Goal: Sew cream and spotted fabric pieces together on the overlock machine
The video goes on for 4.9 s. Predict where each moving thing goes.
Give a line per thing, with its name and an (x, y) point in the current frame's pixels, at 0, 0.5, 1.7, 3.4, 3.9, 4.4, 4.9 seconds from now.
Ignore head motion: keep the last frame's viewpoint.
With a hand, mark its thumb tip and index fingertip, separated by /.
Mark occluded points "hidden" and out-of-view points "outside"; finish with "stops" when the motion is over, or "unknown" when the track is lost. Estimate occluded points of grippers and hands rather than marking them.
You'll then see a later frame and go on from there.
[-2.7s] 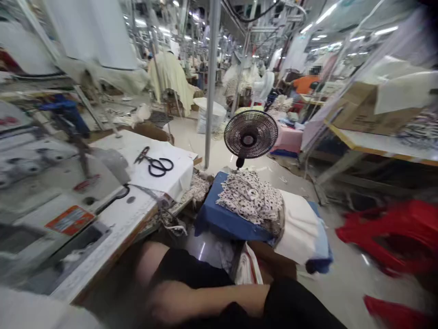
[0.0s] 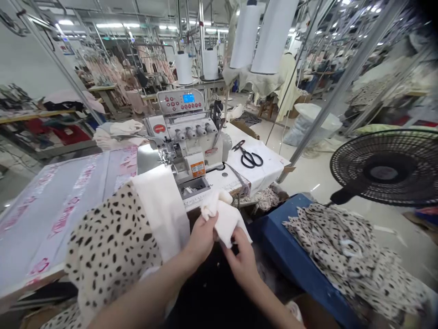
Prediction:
cream fabric piece: (224, 219) (252, 238) (257, 283) hidden hidden (55, 322) (54, 310)
left hand: (220, 209)/(220, 207) (220, 225)/(220, 219) unknown
right hand: (224, 245)/(224, 238) (293, 165)/(295, 171) (302, 121)/(293, 124) unknown

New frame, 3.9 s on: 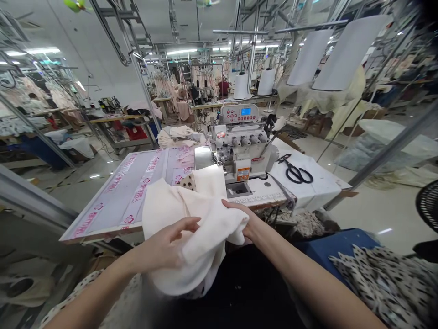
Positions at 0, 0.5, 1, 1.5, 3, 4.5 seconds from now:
cream fabric piece: (192, 238) (194, 236) (189, 233) (190, 229) (200, 210) (200, 228)
spotted fabric piece with cream band: (198, 181) (198, 181) (198, 181) (198, 181) hidden (163, 251)
left hand: (191, 259)/(200, 221) (185, 217)/(191, 214) (220, 159)/(200, 165) (217, 163)/(209, 167) (216, 168)/(214, 171) (220, 175)/(224, 170)

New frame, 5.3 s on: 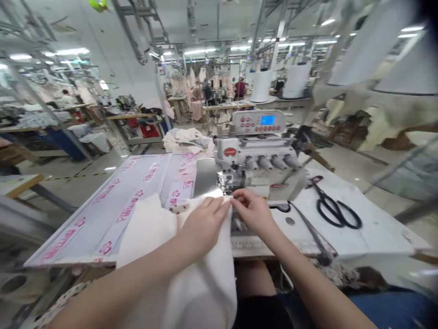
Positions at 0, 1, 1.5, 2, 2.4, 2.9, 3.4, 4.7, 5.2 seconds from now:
cream fabric piece: (185, 270) (188, 267) (190, 268) (200, 265) (196, 262) (199, 261) (196, 244) (176, 220) (178, 175)
spotted fabric piece with cream band: (178, 209) (180, 206) (176, 206) hidden hidden hidden hidden (196, 306) (178, 262)
left hand: (224, 216)/(234, 202) (224, 208)/(229, 197) (216, 202)/(220, 200) (212, 201)/(221, 198) (215, 196)/(222, 199) (217, 188)/(220, 195) (212, 167)/(217, 166) (187, 302)/(190, 305) (189, 193)/(179, 169)
right hand: (233, 199)/(234, 198) (234, 191)/(236, 196) (226, 234)/(223, 237) (234, 260)/(237, 278) (234, 256)/(246, 276) (241, 264)/(258, 285) (235, 226)/(247, 243) outside outside/(192, 324)

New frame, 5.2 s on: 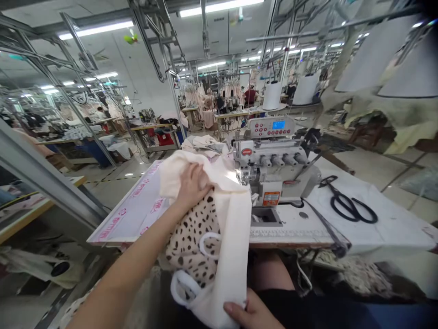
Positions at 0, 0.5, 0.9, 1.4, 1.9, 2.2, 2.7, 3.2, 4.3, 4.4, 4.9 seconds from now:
cream fabric piece: (202, 172) (207, 173) (211, 228) (215, 229) (221, 227) (221, 228) (221, 228) (214, 228) (202, 241) (201, 238) (206, 223)
spotted fabric piece with cream band: (204, 242) (204, 240) (244, 298) (242, 325) (252, 310) (253, 313) (255, 318) (251, 321) hidden hidden hidden
left hand: (211, 187)/(202, 167) (192, 165)/(194, 169) (225, 317)/(226, 291) (236, 287)/(239, 272) (241, 310)/(253, 300) (242, 308)/(256, 299) (245, 312)/(256, 302) (244, 311)/(250, 309) unknown
right hand: (228, 309)/(218, 293) (236, 292)/(221, 286) (230, 328)/(224, 299) (246, 306)/(242, 314) (251, 300)/(248, 310) (253, 303)/(253, 322) (254, 306)/(256, 326) (280, 287)/(244, 310) (265, 297)/(259, 304) (266, 286)/(258, 293) unknown

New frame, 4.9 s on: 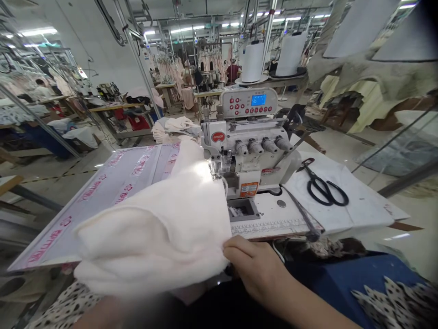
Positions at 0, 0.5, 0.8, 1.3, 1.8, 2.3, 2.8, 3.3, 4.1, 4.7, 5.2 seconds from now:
cream fabric piece: (164, 236) (173, 217) (187, 216) (190, 213) (182, 207) (186, 192) (162, 193) (172, 174) (172, 172) (171, 208) (182, 202)
spotted fabric piece with cream band: hidden hidden hidden hidden hidden (168, 248) (158, 262) (179, 252) (180, 248) (197, 290) (219, 259)

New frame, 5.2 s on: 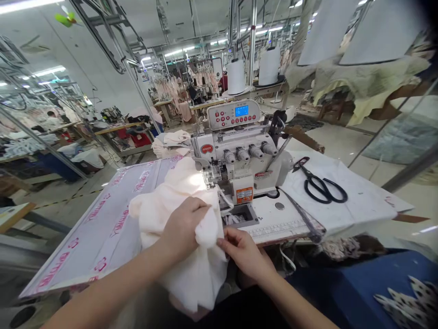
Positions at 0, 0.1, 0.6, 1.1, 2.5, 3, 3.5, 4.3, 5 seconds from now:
cream fabric piece: (178, 215) (179, 215) (177, 214) (177, 216) (168, 229) (164, 237) (158, 246) (182, 264) (179, 277)
spotted fabric piece with cream band: (218, 270) (218, 269) (220, 254) (222, 258) (176, 314) (173, 314) (169, 315) outside outside
left hand: (210, 219)/(212, 215) (212, 222)/(216, 213) (211, 210)/(214, 203) (211, 228)/(218, 216) (122, 321)/(151, 303) unknown
right hand: (215, 239)/(220, 247) (217, 241)/(221, 249) (219, 230)/(219, 235) (222, 242)/(221, 250) (185, 271)/(180, 261) unknown

